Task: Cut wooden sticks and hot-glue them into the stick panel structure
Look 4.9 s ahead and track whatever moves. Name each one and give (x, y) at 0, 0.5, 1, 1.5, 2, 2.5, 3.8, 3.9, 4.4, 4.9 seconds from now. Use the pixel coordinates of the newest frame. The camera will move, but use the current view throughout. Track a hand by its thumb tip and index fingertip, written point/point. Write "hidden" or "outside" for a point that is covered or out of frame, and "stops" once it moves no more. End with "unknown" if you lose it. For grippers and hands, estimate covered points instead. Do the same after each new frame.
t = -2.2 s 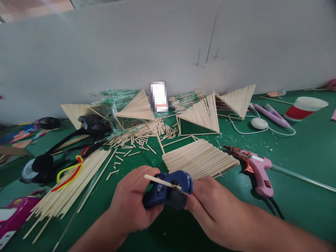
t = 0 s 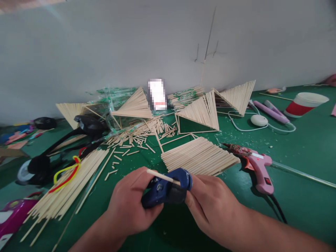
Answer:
blue cutter: (168, 188) (165, 189) (165, 190) (163, 181) (146, 170) (138, 156) (137, 153) stops
wooden stick: (172, 181) (169, 181) (169, 182) (177, 182) (177, 196) (173, 188) (172, 231) (194, 215) (178, 172) (165, 155)
left hand: (159, 194)/(159, 184) (158, 191)/(156, 184) (158, 193)/(156, 185) (158, 188)/(160, 166) (145, 173)/(144, 149) (142, 161)/(134, 147) (143, 173)/(147, 163) (160, 203)/(166, 189) (135, 186)/(144, 178) (138, 170)/(141, 163)
right hand: (183, 188)/(182, 198) (178, 187)/(181, 213) (180, 191)/(186, 208) (179, 191)/(179, 194) (181, 200)/(176, 213) (178, 189)/(179, 197) (179, 224)/(175, 219) (192, 227)/(187, 226) (204, 165)/(198, 164) (231, 152)/(228, 146)

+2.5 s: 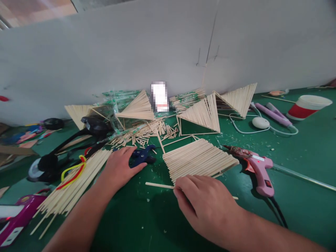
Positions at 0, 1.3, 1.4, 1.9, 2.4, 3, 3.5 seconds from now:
wooden stick: (174, 188) (173, 225) (193, 210) (179, 171) (167, 155) (177, 169) (177, 168)
partly covered stick panel frame: (197, 157) (197, 157) (197, 157) (197, 157) (197, 157) (191, 188) (192, 184)
left hand: (145, 161)/(137, 147) (146, 172)/(150, 163) (161, 200)/(167, 188) (138, 184)/(147, 177) (141, 169)/(144, 163) (148, 171)/(154, 166) (152, 174)/(160, 169)
right hand: (179, 188)/(180, 196) (179, 218)/(175, 214) (191, 222)/(186, 219) (203, 164)/(197, 164) (231, 153)/(228, 147) (247, 210)/(238, 189) unknown

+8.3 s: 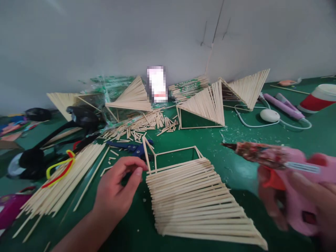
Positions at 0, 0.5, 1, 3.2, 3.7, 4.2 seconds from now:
pink hot glue gun: hidden hidden (215, 201) hidden (279, 199) hidden
partly covered stick panel frame: (193, 196) (196, 182) (195, 177) (187, 183) (191, 181) (206, 194)
left hand: (138, 169)/(143, 166) (145, 171)/(152, 169) (154, 170)/(153, 173) (141, 169)/(148, 161) (146, 163)/(143, 140) (146, 209)/(152, 212)

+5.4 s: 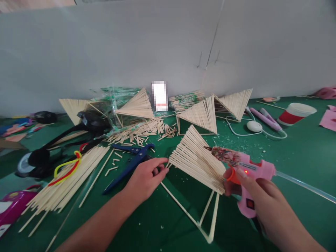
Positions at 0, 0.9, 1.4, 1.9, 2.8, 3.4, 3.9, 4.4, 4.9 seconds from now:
wooden stick: (97, 177) (97, 177) (83, 185) (120, 160) (183, 177) (205, 168) stops
pink hot glue gun: (247, 170) (249, 152) hidden hidden (235, 157) stops
partly covered stick panel frame: (197, 168) (187, 144) stops
left hand: (168, 168)/(170, 163) (103, 162)/(100, 168) (83, 184)/(78, 192) (115, 175)/(113, 172) (164, 179)/(164, 174) (156, 173)/(162, 174) (165, 179)/(168, 179) (167, 177)/(170, 179) (168, 177)/(170, 180)
right hand: (232, 169)/(233, 183) (240, 151)/(246, 169) unknown

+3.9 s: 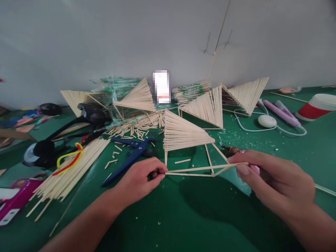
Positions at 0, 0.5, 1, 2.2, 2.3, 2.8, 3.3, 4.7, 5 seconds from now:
wooden stick: (205, 168) (206, 168) (207, 166) (203, 167) (203, 167) (203, 167) (204, 165) (171, 193) (189, 177)
left hand: (162, 175)/(166, 175) (164, 173)/(167, 175) (165, 173)/(167, 176) (164, 173)/(167, 175) (164, 173)/(167, 175) (165, 172)/(168, 175) (158, 165)/(162, 166) (178, 182)/(192, 178) (189, 174)/(190, 168)
right hand: (239, 164)/(231, 163) (239, 166)/(230, 163) (242, 164)/(232, 160) (239, 164)/(230, 161) (239, 165)/(230, 161) (237, 170)/(230, 162) (247, 171)/(237, 165) (186, 188)/(178, 174) (197, 194)/(185, 195)

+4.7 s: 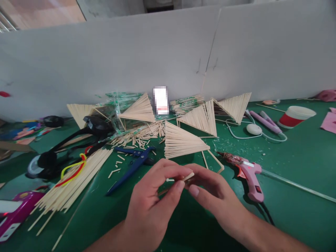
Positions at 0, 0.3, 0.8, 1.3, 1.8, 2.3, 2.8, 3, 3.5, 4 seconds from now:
blue cutter: (136, 161) (136, 161) (136, 161) (136, 161) (136, 160) (136, 153) (183, 190) (183, 192) (183, 192) (182, 189)
wooden stick: (177, 185) (189, 171) (205, 197) (209, 192) (210, 190) (210, 184) (197, 191) (194, 194) (194, 189) (192, 183)
left hand: (182, 180)/(192, 176) (190, 172)/(190, 169) (202, 177)/(198, 177) (198, 179)/(196, 176) (133, 174)/(133, 147) (131, 162)/(136, 140) (163, 191)/(173, 160) (162, 194)/(173, 161) (162, 195)/(172, 165) (162, 192)/(170, 170)
right hand: (188, 186)/(181, 175) (197, 187)/(188, 190) (199, 177)/(207, 220) (204, 181)/(210, 219) (208, 175)/(214, 214) (208, 184)/(211, 215) (199, 192)/(213, 214) (195, 190)/(205, 214) (193, 191)/(207, 212) (191, 192)/(212, 208)

